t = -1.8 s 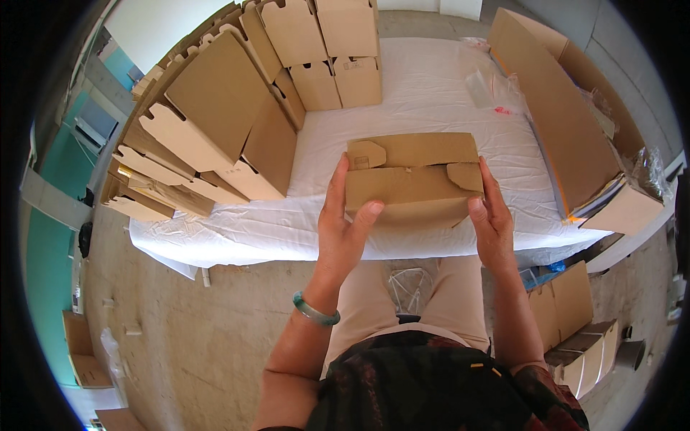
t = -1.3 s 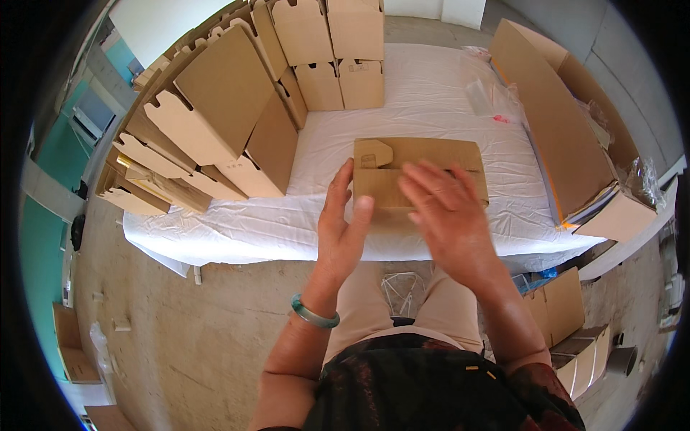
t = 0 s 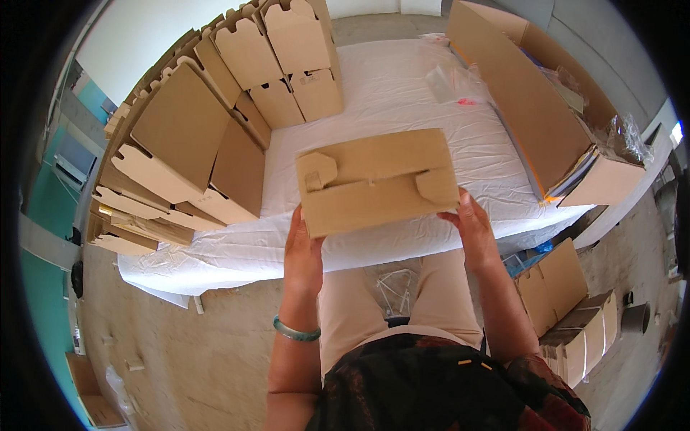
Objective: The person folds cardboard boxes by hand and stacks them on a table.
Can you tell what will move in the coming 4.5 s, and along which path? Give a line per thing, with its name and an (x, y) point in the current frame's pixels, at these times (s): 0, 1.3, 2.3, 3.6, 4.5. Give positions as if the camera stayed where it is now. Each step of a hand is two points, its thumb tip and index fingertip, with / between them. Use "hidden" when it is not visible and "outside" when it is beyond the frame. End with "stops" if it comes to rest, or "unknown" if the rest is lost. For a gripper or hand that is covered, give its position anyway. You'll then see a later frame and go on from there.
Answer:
small brown cardboard box: (377, 183) (395, 156) (386, 176) (398, 174) (393, 178)
left hand: (307, 213)/(316, 195) (337, 178)/(321, 149) (349, 183)/(345, 185) (377, 215)/(380, 213) (346, 219)/(351, 219)
right hand: (469, 191)/(442, 181) (458, 178)/(470, 139) (431, 165)/(423, 165) (430, 208)/(424, 199) (448, 199)/(441, 190)

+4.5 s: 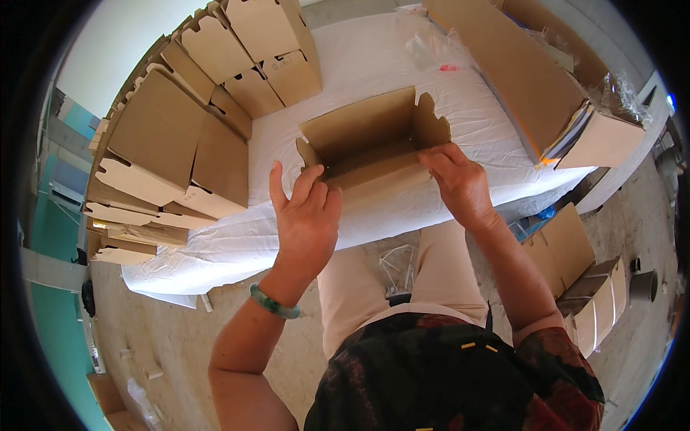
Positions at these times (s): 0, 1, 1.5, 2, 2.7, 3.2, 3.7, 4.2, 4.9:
left hand: (328, 198)/(333, 197) (364, 190)/(373, 184) (345, 192)/(352, 190) (297, 152)/(288, 126) (300, 161)/(300, 129) (300, 157)/(307, 127) (318, 118)/(316, 118) (341, 129)/(336, 124) (321, 133)/(319, 129)
right hand: (435, 167)/(425, 158) (403, 186)/(392, 175) (430, 166)/(424, 157) (395, 114)/(383, 99) (390, 130)/(380, 120) (382, 137)/(385, 137) (377, 132)/(380, 134) (372, 123)/(372, 117) (404, 108)/(407, 105)

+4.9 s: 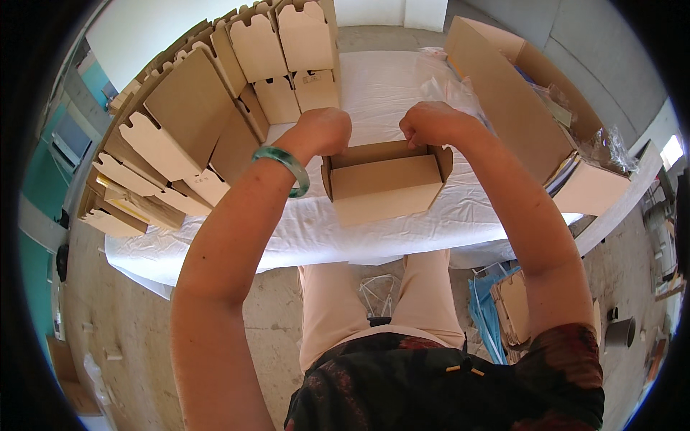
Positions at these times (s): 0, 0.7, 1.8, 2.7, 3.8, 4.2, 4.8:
small brown cardboard box: (386, 181) (387, 180) (388, 188) (382, 200) (367, 199) (365, 200) (371, 199)
left hand: (335, 151)/(333, 147) (330, 143)/(331, 143) (328, 159)/(311, 135) (324, 160)/(327, 157) (339, 183)/(329, 160) (335, 174)/(317, 148) (319, 159)/(320, 151)
right hand: (413, 141)/(416, 139) (421, 139)/(422, 138) (393, 170)/(368, 136) (374, 161)/(353, 135) (354, 175)/(346, 152) (351, 159)/(342, 136) (340, 149)/(338, 146)

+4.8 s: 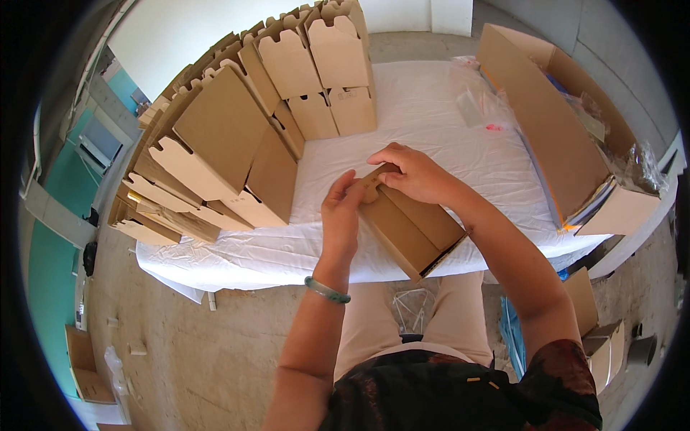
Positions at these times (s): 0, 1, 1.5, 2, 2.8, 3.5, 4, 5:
small brown cardboard box: (410, 223) (411, 228) (403, 225) (402, 213) (417, 201) (411, 216) (414, 220) (410, 226)
left hand: (358, 183)/(358, 173) (356, 182)/(361, 188) (310, 197)/(330, 186) (319, 236)/(333, 218) (361, 284)/(368, 254) (365, 185)/(357, 166) (399, 174)/(400, 157) (401, 169)/(403, 169)
right hand: (379, 173)/(377, 169) (374, 167)/(379, 175) (460, 181)/(446, 178) (453, 270)/(469, 221) (458, 173)/(465, 149) (425, 164)/(414, 159) (427, 169)/(413, 162) (411, 168)/(411, 171)

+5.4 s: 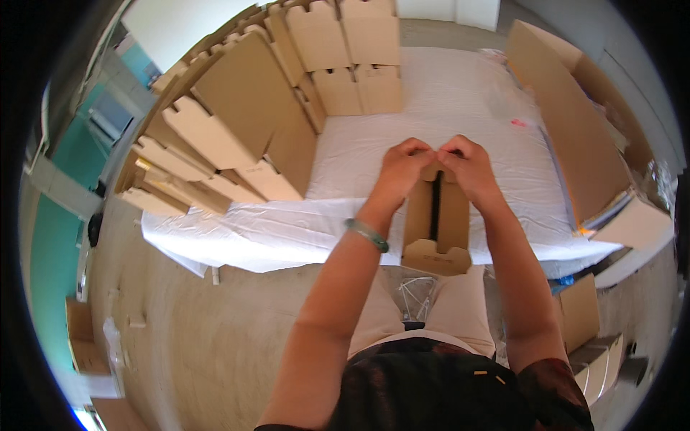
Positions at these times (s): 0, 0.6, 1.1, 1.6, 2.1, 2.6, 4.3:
small brown cardboard box: (437, 215) (433, 214) (442, 217) (445, 216) (451, 224) (460, 224) (432, 244)
left hand: (431, 152)/(431, 153) (422, 147)/(425, 149) (391, 199)/(381, 176) (415, 254)/(425, 237) (422, 263)/(430, 230) (426, 275)/(433, 234) (402, 282)/(386, 243)
right hand: (439, 152)/(440, 156) (452, 150)/(452, 160) (491, 173)/(484, 154) (473, 153)/(475, 163) (465, 226)/(464, 217) (473, 221)/(478, 222) (462, 210)/(445, 204)

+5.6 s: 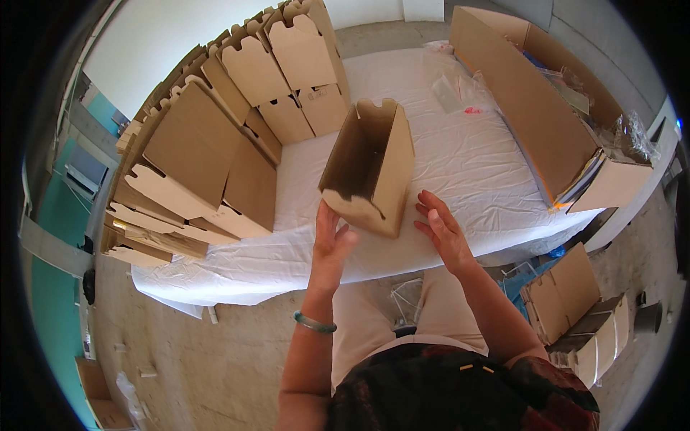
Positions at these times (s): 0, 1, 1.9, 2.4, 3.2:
small brown cardboard box: (369, 167) (373, 165) (371, 160) (399, 73) (364, 64)
left hand: (353, 230)/(327, 194) (399, 223)/(339, 197) (323, 206)/(297, 188) (325, 205)/(314, 192) (336, 214)/(328, 204)
right hand: (433, 207)/(422, 193) (417, 227)/(411, 210) (390, 227)/(390, 186) (432, 122)/(439, 111) (382, 61)/(379, 34)

